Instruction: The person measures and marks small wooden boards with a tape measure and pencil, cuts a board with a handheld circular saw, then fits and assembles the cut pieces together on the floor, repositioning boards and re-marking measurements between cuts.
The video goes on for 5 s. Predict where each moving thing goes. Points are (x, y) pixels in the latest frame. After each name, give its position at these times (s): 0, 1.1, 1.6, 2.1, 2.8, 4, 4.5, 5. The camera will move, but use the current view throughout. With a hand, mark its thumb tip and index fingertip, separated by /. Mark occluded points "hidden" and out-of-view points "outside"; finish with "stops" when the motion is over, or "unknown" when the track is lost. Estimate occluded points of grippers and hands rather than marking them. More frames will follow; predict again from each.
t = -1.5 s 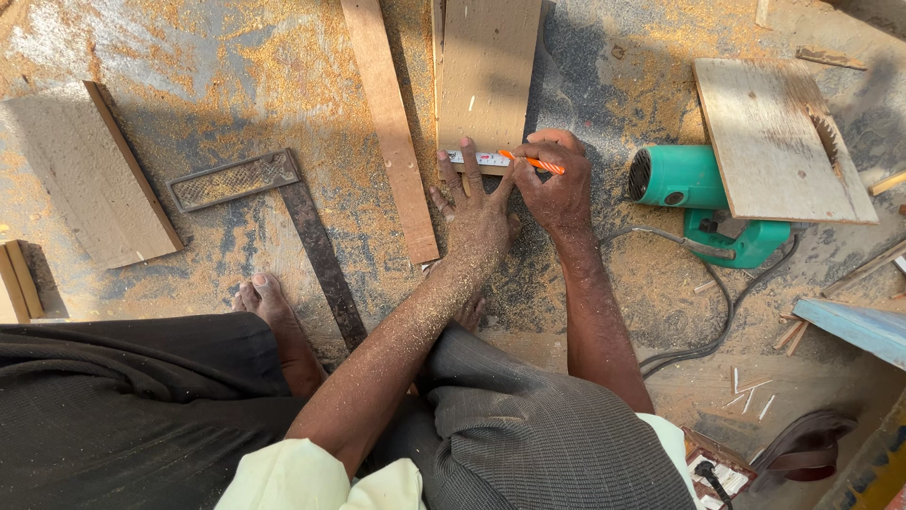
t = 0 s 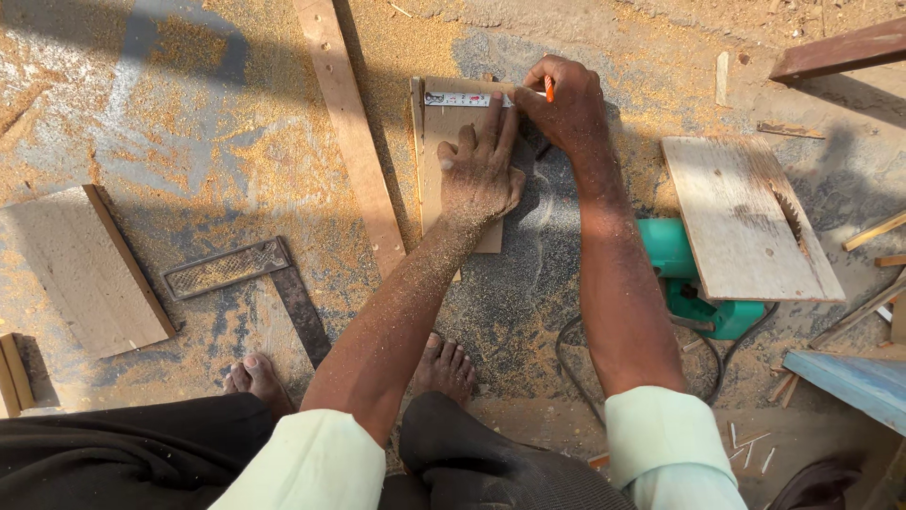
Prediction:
orange pencil: (549, 88) (533, 84) (560, 75) (564, 205) (534, 420) stops
blue and white tape measure: (532, 99) hidden (527, 97) (541, 210) hidden (511, 393) stops
long wooden plank: (348, 113) (348, 113) (348, 113) (348, 113) (440, 200) (487, 209) (483, 204) (480, 201)
left hand: (510, 175)/(507, 103) (516, 173)/(508, 104) (514, 174)/(507, 103) (441, 145)/(406, 93) (448, 191)/(407, 171) (489, 184)/(452, 125) (485, 183)/(454, 125) (481, 180)/(455, 123)
right hand: (517, 82)/(528, 76) (519, 88)/(513, 79) (531, 81)/(531, 62) (549, 212)/(552, 185) (465, 373)/(502, 327) (459, 301)/(476, 274) stops

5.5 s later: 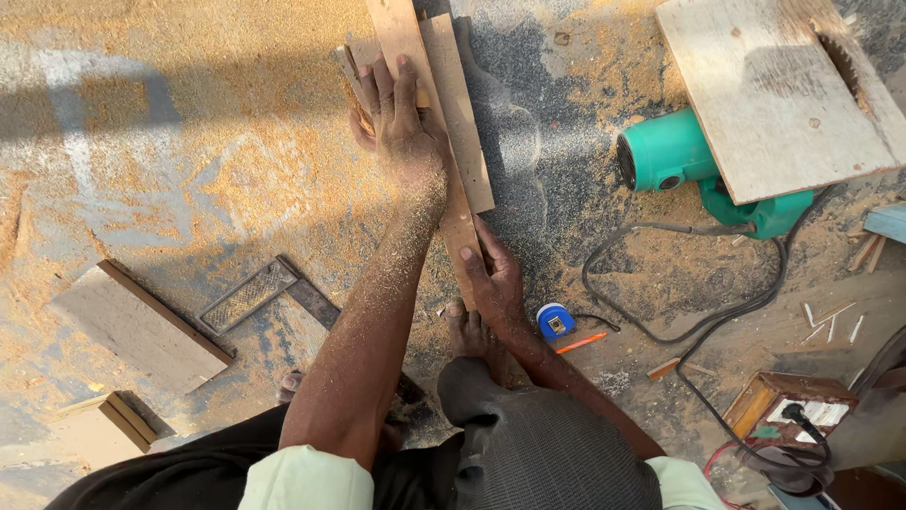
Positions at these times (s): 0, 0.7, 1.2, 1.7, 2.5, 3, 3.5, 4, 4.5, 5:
green circular saw with plywood base: (736, 153) (754, 135) (697, 240) (614, 244) (594, 246) (584, 209) (575, 148) (566, 52) outside (740, 78)
long wooden plank: (425, 113) (418, 61) (425, 84) (427, 84) (426, 80) (420, 55) (427, 73) (430, 78) (428, 71) (400, 123)
left hand: (424, 111)/(401, 60) (424, 91)/(409, 38) (434, 103)/(409, 41) (425, 104)/(411, 42) (428, 103)/(411, 43) (433, 106)/(411, 41) (439, 86)/(415, 36) (436, 81)/(416, 40) (450, 101)/(419, 40) (421, 125)/(378, 79)
right hand: (466, 249)/(476, 217) (791, 172)/(775, 150) (694, 305)/(736, 237) (606, 325)/(651, 272) (598, 317)/(636, 271) (592, 283)/(624, 229) (589, 224)/(624, 161) (579, 129)/(622, 41) outside (823, 111)/(798, 97)

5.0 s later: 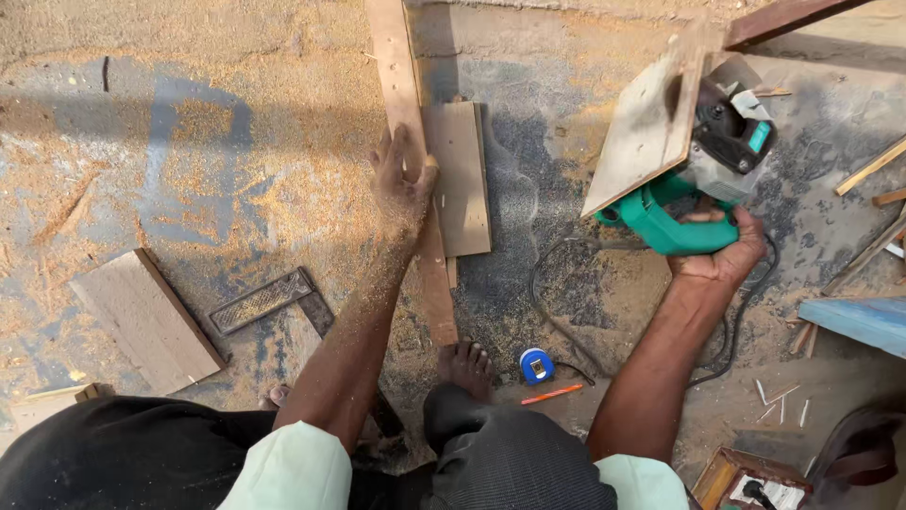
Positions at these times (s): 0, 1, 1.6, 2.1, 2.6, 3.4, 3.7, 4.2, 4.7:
green circular saw with plywood base: (682, 170) (702, 204) stops
long wooden plank: (412, 163) (346, 190) stops
small wooden board with dark band: (450, 180) (424, 191) (376, 210) (383, 204) (271, 201) (138, 208) stops
small wooden board with dark band: (147, 322) (147, 322) (147, 322) (147, 322) (147, 322) (156, 299) (167, 279) (287, 243) (295, 245)
thin wooden offcut: (483, 177) (496, 181) (557, 211) hidden hidden hidden hidden hidden hidden
left hand: (429, 166)/(399, 130) (441, 267)/(382, 185) (323, 300)/(380, 221) (369, 266)/(340, 188) outside (145, 352)/(184, 309) (148, 338)/(137, 276) (273, 294)/(277, 250) (303, 288)/(298, 242)
right hand: (745, 198)/(726, 187) (488, 217)/(503, 216) (588, 231)/(567, 219) (411, 314)/(410, 238) (263, 276)/(296, 220) (227, 357)/(234, 300) (242, 355)/(249, 273) (374, 326)/(381, 299) (383, 342)/(394, 317)

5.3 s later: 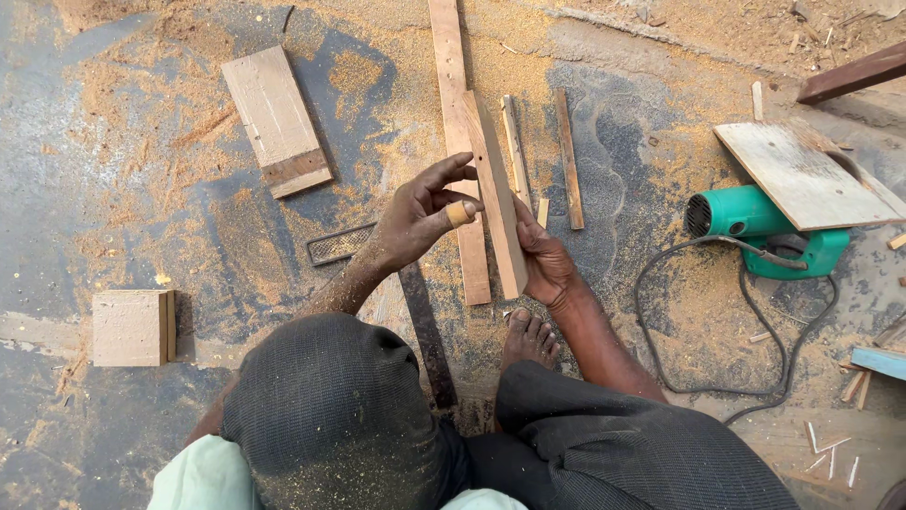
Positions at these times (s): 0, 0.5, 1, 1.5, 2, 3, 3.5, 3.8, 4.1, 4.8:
blue and white tape measure: (606, 353) (606, 353) (606, 353) (606, 353) (606, 353) (606, 353) (612, 346) (616, 341) (610, 273) (609, 155)
small wooden board with dark band: (494, 194) (514, 174) (498, 170) (564, 154) (573, 145) (559, 136) (568, 137) (583, 124) stops
dark brown wooden strip: (569, 159) (569, 159) (569, 159) (569, 159) (569, 159) (560, 219) (562, 220) (562, 220) (562, 220) hidden
left hand: (469, 200)/(467, 149) (475, 211)/(459, 147) (468, 205)/(451, 155) (475, 177)/(479, 155) (528, 143)/(510, 140) (520, 143)/(498, 121) (516, 143)/(497, 122) (590, 265)/(585, 271) (594, 263)/(585, 281) (538, 157)/(532, 168)
right hand: (525, 225)/(499, 191) (528, 215)/(552, 168) (506, 232)/(541, 184) (581, 180)/(587, 156) (583, 174)/(584, 157) (553, 230)/(563, 223) (570, 303)/(604, 279) (595, 346)/(614, 323) (590, 279)/(620, 247) (586, 149)/(600, 143)

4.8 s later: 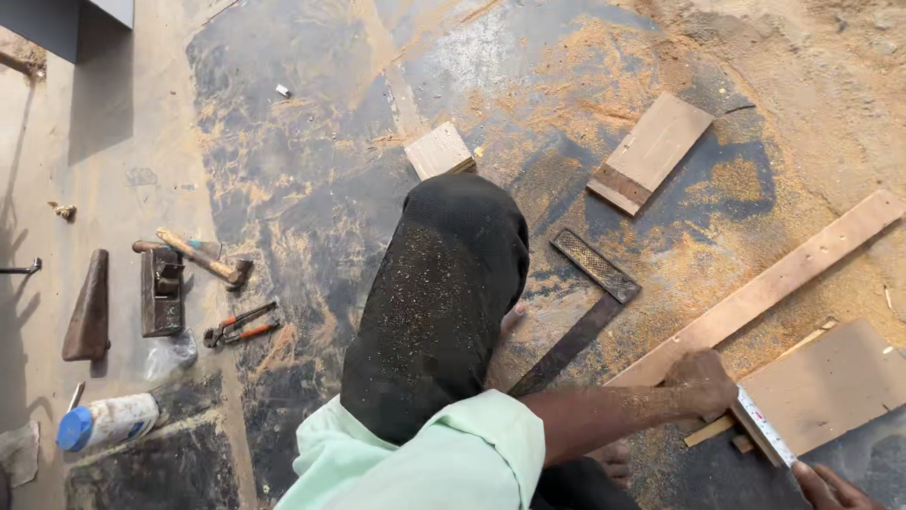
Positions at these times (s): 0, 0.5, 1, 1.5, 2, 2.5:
blue and white tape measure: (804, 473) (778, 492) (762, 491) (764, 489) (751, 488) (770, 499)
left hand: (737, 389)/(719, 390) (716, 465)/(738, 435) (690, 494)/(734, 484) outside/(753, 468) (674, 489)/(729, 454) (697, 503)/(750, 465)
right hand: (785, 444)/(806, 459) (763, 483)/(776, 478) (760, 478)/(762, 473) (757, 470)/(760, 471) outside outside

